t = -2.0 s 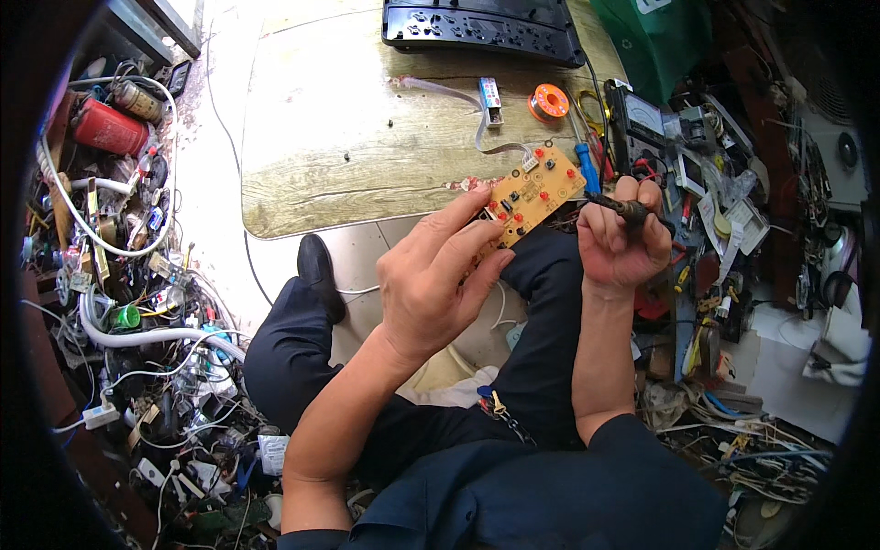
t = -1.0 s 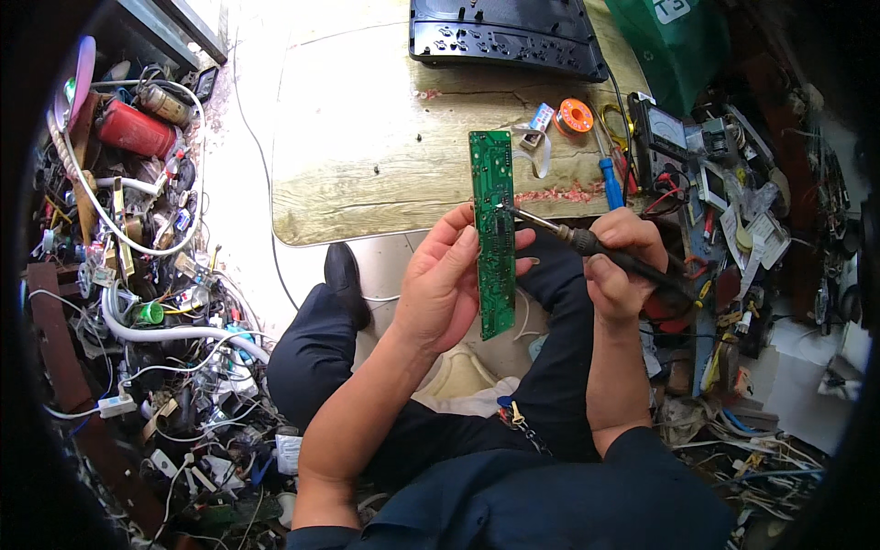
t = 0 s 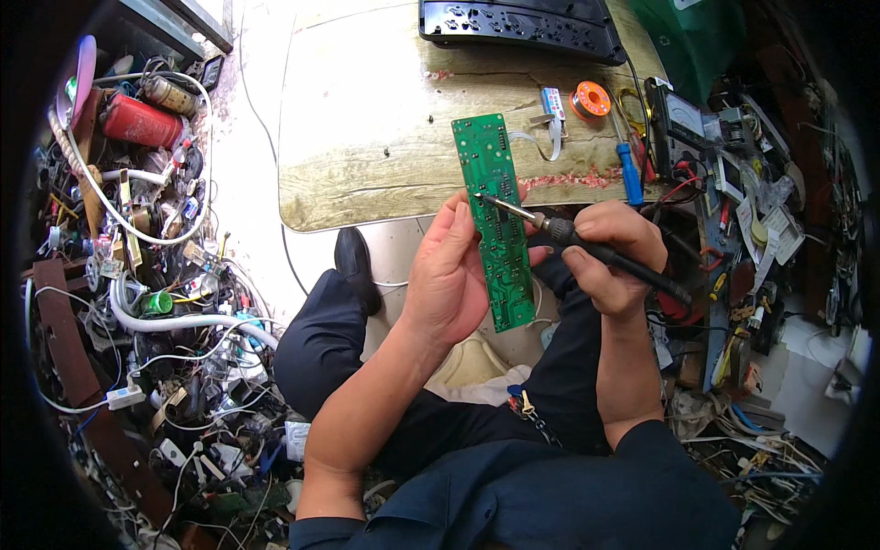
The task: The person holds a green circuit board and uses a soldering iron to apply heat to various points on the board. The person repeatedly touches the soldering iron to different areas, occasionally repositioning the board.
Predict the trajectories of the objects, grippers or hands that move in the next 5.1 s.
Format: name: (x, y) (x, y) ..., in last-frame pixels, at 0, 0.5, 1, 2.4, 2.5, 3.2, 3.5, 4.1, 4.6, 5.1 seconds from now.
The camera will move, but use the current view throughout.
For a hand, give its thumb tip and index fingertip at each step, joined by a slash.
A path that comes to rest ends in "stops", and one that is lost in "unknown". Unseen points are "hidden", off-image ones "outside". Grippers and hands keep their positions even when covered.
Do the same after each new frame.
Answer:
green circuit board: (496, 223) (493, 222) (494, 223) (489, 220) (489, 221) (492, 221) (491, 221) (486, 220) (481, 217) (444, 195)
black-handled soldering iron: (580, 242) (577, 234) (577, 236) (581, 236) (581, 237) (570, 237) (566, 236) (561, 236) (554, 233) (504, 216)
left hand: (462, 203)/(492, 181) (460, 204)/(490, 178) (460, 203)/(494, 180) (459, 201)/(477, 185) (459, 201)/(477, 184) (458, 200)/(462, 183) (454, 199)/(461, 183) (450, 198)/(459, 183) (443, 198)/(452, 188) (402, 173)/(418, 164)
right hand: (570, 254)/(587, 227) (569, 245)/(589, 220) (569, 245)/(589, 222) (571, 246)/(592, 226) (571, 247)/(593, 226) (563, 252)/(579, 226) (560, 250)/(575, 224) (554, 247)/(570, 224) (545, 243)/(564, 218) (490, 225)/(507, 198)

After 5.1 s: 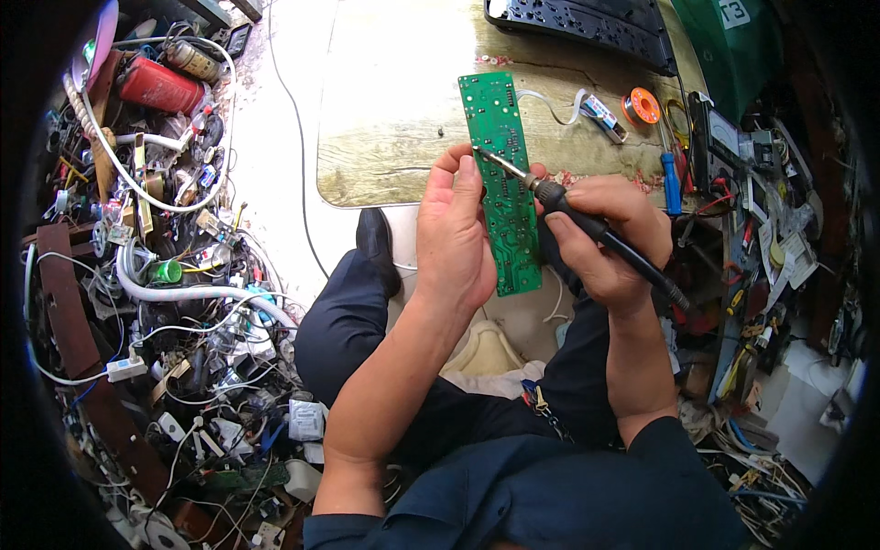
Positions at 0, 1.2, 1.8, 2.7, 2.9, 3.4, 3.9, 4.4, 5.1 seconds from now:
green circuit board: (505, 184) (546, 212) (549, 215) (548, 221) (553, 222) (499, 134) (470, 186) (509, 245) (519, 279)
black-handled soldering iron: (572, 213) (628, 263) (614, 259) (618, 258) (640, 249) (694, 250) (690, 254) (705, 257) (697, 251)
left hand: (463, 156)/(479, 149) (511, 180)/(540, 178) (515, 182)/(545, 183) (516, 188)/(550, 177) (519, 188)/(552, 181) (430, 119)/(479, 89) (333, 178)/(431, 67) (405, 204)/(499, 115) (492, 225)/(538, 208)
right hand: (555, 220)/(579, 196) (609, 264)/(644, 251) (598, 262)/(628, 248) (602, 260)/(634, 245) (628, 262)/(660, 242) (706, 274)/(714, 246) (700, 263)/(707, 248) (715, 273)/(721, 252) (717, 274)/(717, 246)

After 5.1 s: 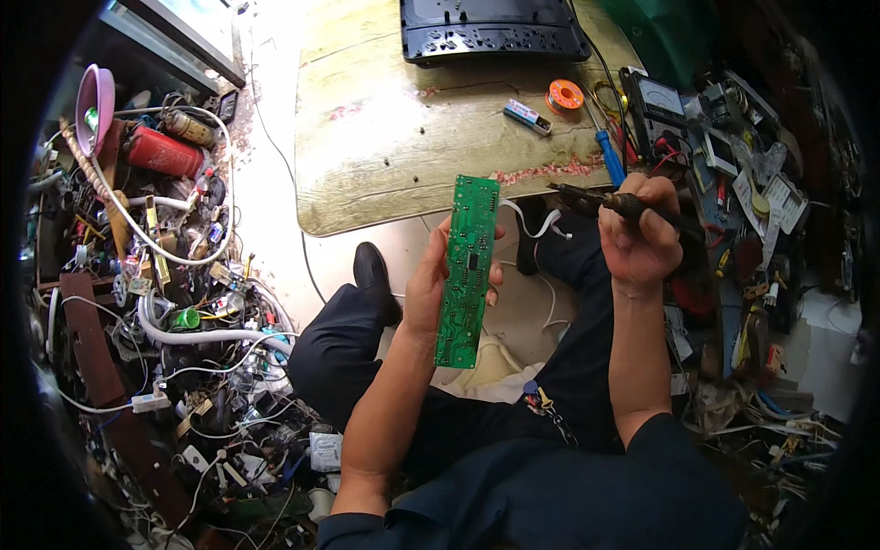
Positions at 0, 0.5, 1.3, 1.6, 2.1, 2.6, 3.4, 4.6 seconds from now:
black-handled soldering iron: (623, 205) (609, 196) (584, 209) (575, 208) (571, 204) stops
left hand: (431, 228)/(474, 207) (443, 228)/(496, 228) (441, 226)/(498, 238) (445, 228)/(485, 223) (442, 227)/(484, 229) (442, 228)/(483, 225) (435, 226)/(497, 242) (447, 227)/(486, 231)
right hand: (651, 221)/(643, 195) (633, 208)/(624, 182) (580, 211)/(585, 197) (573, 206)/(577, 198) (574, 196)/(571, 195) (571, 192)/(569, 193) stops

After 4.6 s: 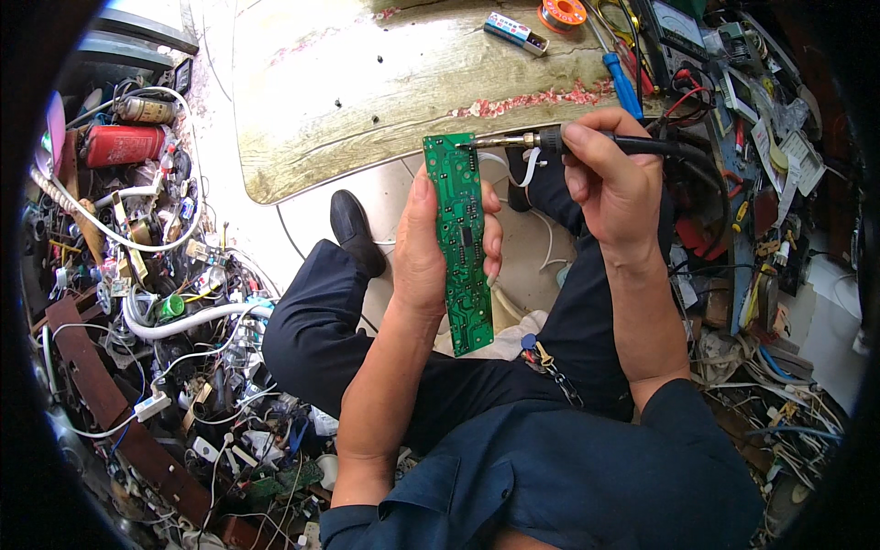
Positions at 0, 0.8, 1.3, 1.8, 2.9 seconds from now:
black-handled soldering iron: (573, 140) (571, 139) (569, 140) (566, 140) (601, 138)
left hand: (417, 176)/(470, 177) (408, 173)/(490, 197) (409, 179)/(466, 176) (412, 179)/(464, 182) (407, 180)/(459, 154)
right hand: (575, 131)/(574, 130) (571, 128)/(572, 131) (566, 132)/(571, 132) (566, 127)/(569, 126) (614, 129)/(604, 123)

